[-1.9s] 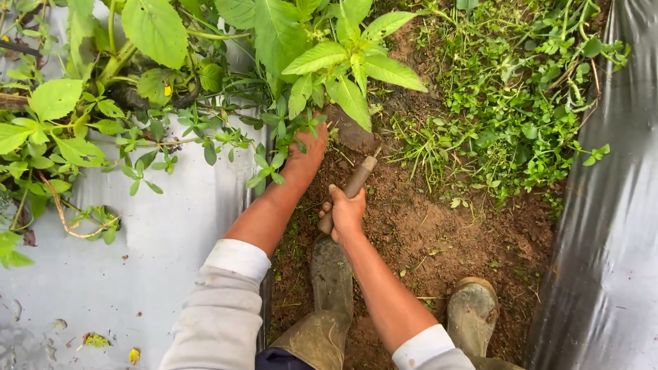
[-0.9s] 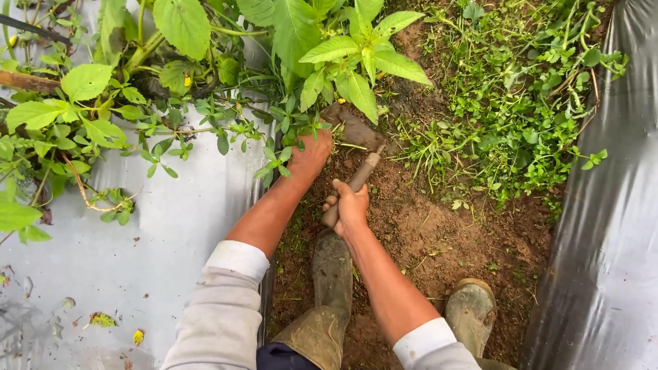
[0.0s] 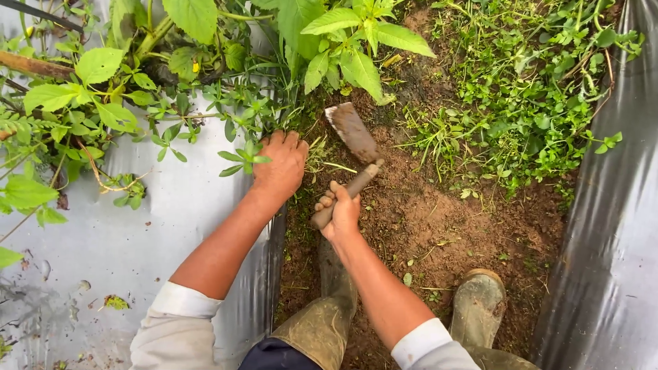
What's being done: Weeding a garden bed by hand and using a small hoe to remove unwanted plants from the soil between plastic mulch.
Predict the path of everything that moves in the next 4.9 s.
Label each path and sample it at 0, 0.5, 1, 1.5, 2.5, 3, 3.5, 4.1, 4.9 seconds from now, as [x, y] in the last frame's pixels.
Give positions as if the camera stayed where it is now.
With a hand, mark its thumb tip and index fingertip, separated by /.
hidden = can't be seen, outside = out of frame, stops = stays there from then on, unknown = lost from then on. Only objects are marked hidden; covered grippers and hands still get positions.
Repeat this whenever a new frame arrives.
small hoe with wooden handle: [369, 172] [352, 160] [343, 164] [381, 158] [351, 114] [351, 129] [372, 125] [360, 151] [376, 205]
bunch of leafy green weeds: [316, 155] [311, 148] [309, 141] [338, 52] [322, 32] [311, 35] [310, 51] [299, 88] [275, 125]
left hand: [300, 156]/[298, 154] [291, 153]/[294, 146] [291, 145]/[294, 135] [325, 86]/[325, 81] [312, 82]/[319, 78] [321, 69]/[306, 86] [307, 109]/[301, 118] [291, 144]/[300, 142] [265, 167]/[276, 161]
right hand: [330, 188]/[339, 191] [317, 176]/[326, 181] [310, 185]/[316, 190] [341, 170]/[351, 173] [314, 130]/[319, 135] [315, 145]/[321, 151] [335, 141]/[341, 144] [321, 166]/[325, 171] [337, 220]/[349, 223]

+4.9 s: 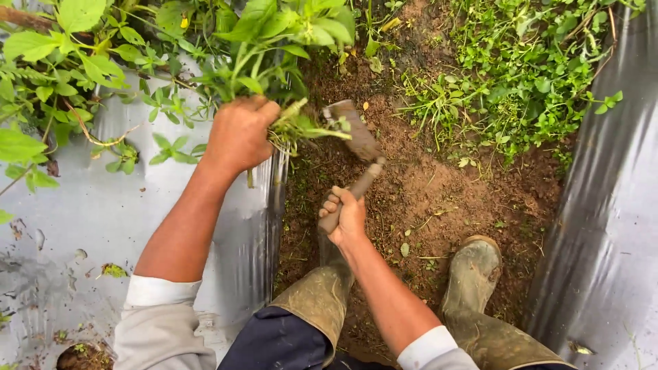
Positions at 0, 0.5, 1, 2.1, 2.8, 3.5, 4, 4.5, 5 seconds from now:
small hoe with wooden handle: [373, 171] [403, 170] [404, 176] [405, 176] [405, 177] [405, 173] [421, 179] [430, 169] [465, 176]
bunch of leafy green weeds: [269, 82] [312, 64] [355, 53] [317, 57] [324, 97] [328, 85] [340, 75] [358, 57] [344, 121]
left hand: [259, 128]/[271, 121] [313, 116]/[332, 101] [353, 124]/[371, 99] [304, 95]/[318, 90] [308, 143]/[318, 142] [326, 125]/[323, 126] [327, 120]/[357, 102] [336, 108]/[354, 100] [361, 176]/[373, 167]
right hand: [334, 187]/[346, 190] [362, 180]/[371, 184] [363, 189]/[372, 193] [362, 190]/[372, 191] [362, 190]/[375, 191] [362, 189]/[375, 191] [373, 187]/[386, 191] [382, 176]/[394, 182] [416, 176]/[427, 184]

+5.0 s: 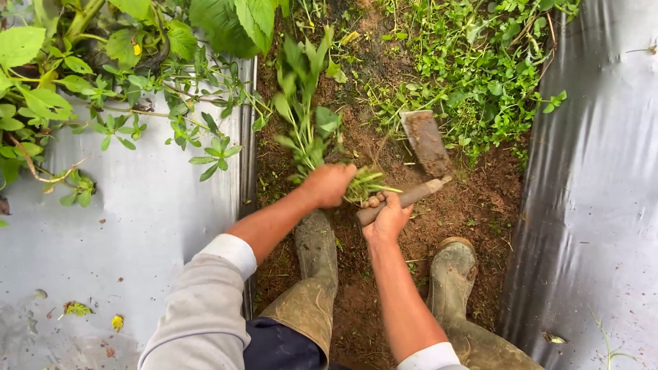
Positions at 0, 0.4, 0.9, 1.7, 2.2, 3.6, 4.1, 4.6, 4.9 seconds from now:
small hoe with wooden handle: [433, 185] [471, 182] [462, 233] [451, 225] [426, 238] [453, 206] [461, 192] [456, 196] [457, 183]
bunch of leafy green weeds: [314, 139] [321, 140] [333, 142] [364, 186] [370, 187] [359, 177] [355, 180] [358, 180] [355, 175]
left hand: [335, 191]/[346, 182] [344, 180]/[327, 153] [333, 181]/[335, 152] [337, 200]/[362, 184] [364, 198]/[384, 197] [347, 186]/[376, 178] stops
right hand: [387, 188]/[398, 196] [418, 185]/[429, 191] [410, 227]/[423, 234] [409, 223]/[430, 237] [386, 244]/[397, 244] [409, 209]/[432, 220] [415, 191]/[439, 204] [414, 200]/[437, 212] [408, 196]/[430, 206]

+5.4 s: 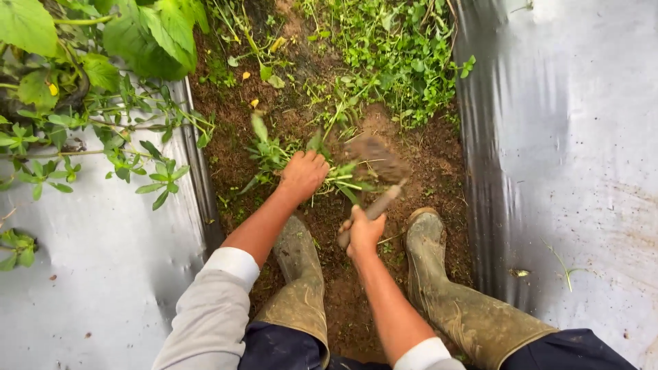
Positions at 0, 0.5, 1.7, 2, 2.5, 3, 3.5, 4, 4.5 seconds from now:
small hoe with wooden handle: [393, 191] [400, 161] [392, 130] [381, 149] [374, 127] [362, 149] [410, 160] [376, 149] [346, 172]
bunch of leafy green weeds: [311, 164] [307, 170] [296, 158] [298, 164] [295, 166] [293, 165] [300, 170] [295, 169] [291, 175]
left hand: [322, 173]/[318, 171] [316, 172]/[313, 171] [300, 171]/[300, 162] [300, 170]/[299, 164] [301, 168]/[300, 164] [299, 173]/[307, 156] [303, 181]/[304, 177] [302, 180]/[303, 177] [297, 186]/[309, 166]
right hand: [356, 207]/[370, 207] [364, 181]/[387, 186] [358, 156]/[383, 159] [350, 167]/[373, 169] [341, 151]/[365, 150] [333, 179]/[356, 174] [364, 174]/[388, 177] [347, 179]/[365, 173] [334, 207]/[345, 197]

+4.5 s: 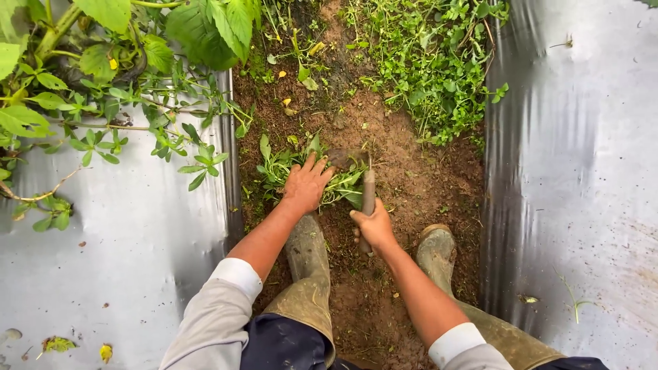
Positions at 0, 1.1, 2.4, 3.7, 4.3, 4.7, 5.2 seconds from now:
small hoe with wooden handle: [369, 178] [371, 209] [373, 202] [381, 189] [310, 200] outside outside
bunch of leafy green weeds: [314, 175] [330, 199] [343, 160] [333, 153] [196, 177] outside outside
left hand: [318, 186]/[332, 168] [325, 209]/[347, 193] [344, 186]/[330, 162] [342, 175]/[315, 154] [243, 203]/[190, 193] outside outside
right hand: [353, 210]/[364, 202] [354, 246]/[360, 238] [345, 232]/[357, 228] [352, 221]/[364, 216] [298, 263]/[313, 246] outside outside

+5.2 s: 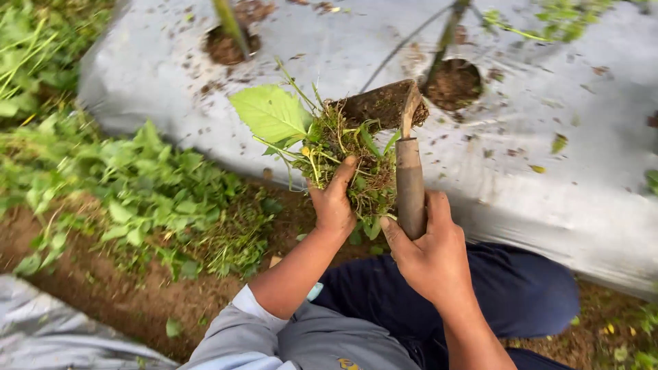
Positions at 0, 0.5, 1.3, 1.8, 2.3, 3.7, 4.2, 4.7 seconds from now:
small hoe with wooden handle: [407, 149] [317, 142] [635, 211] outside outside outside outside outside
bunch of leafy green weeds: [334, 149] [128, 181] hidden hidden hidden hidden hidden hidden
left hand: [351, 163]/[305, 182] [167, 181]/[93, 205] [378, 213]/[379, 204] outside outside [556, 316]/[551, 304] unknown
right hand: [387, 224]/[415, 216] [319, 203]/[336, 184] [527, 260]/[549, 252] outside outside outside outside outside

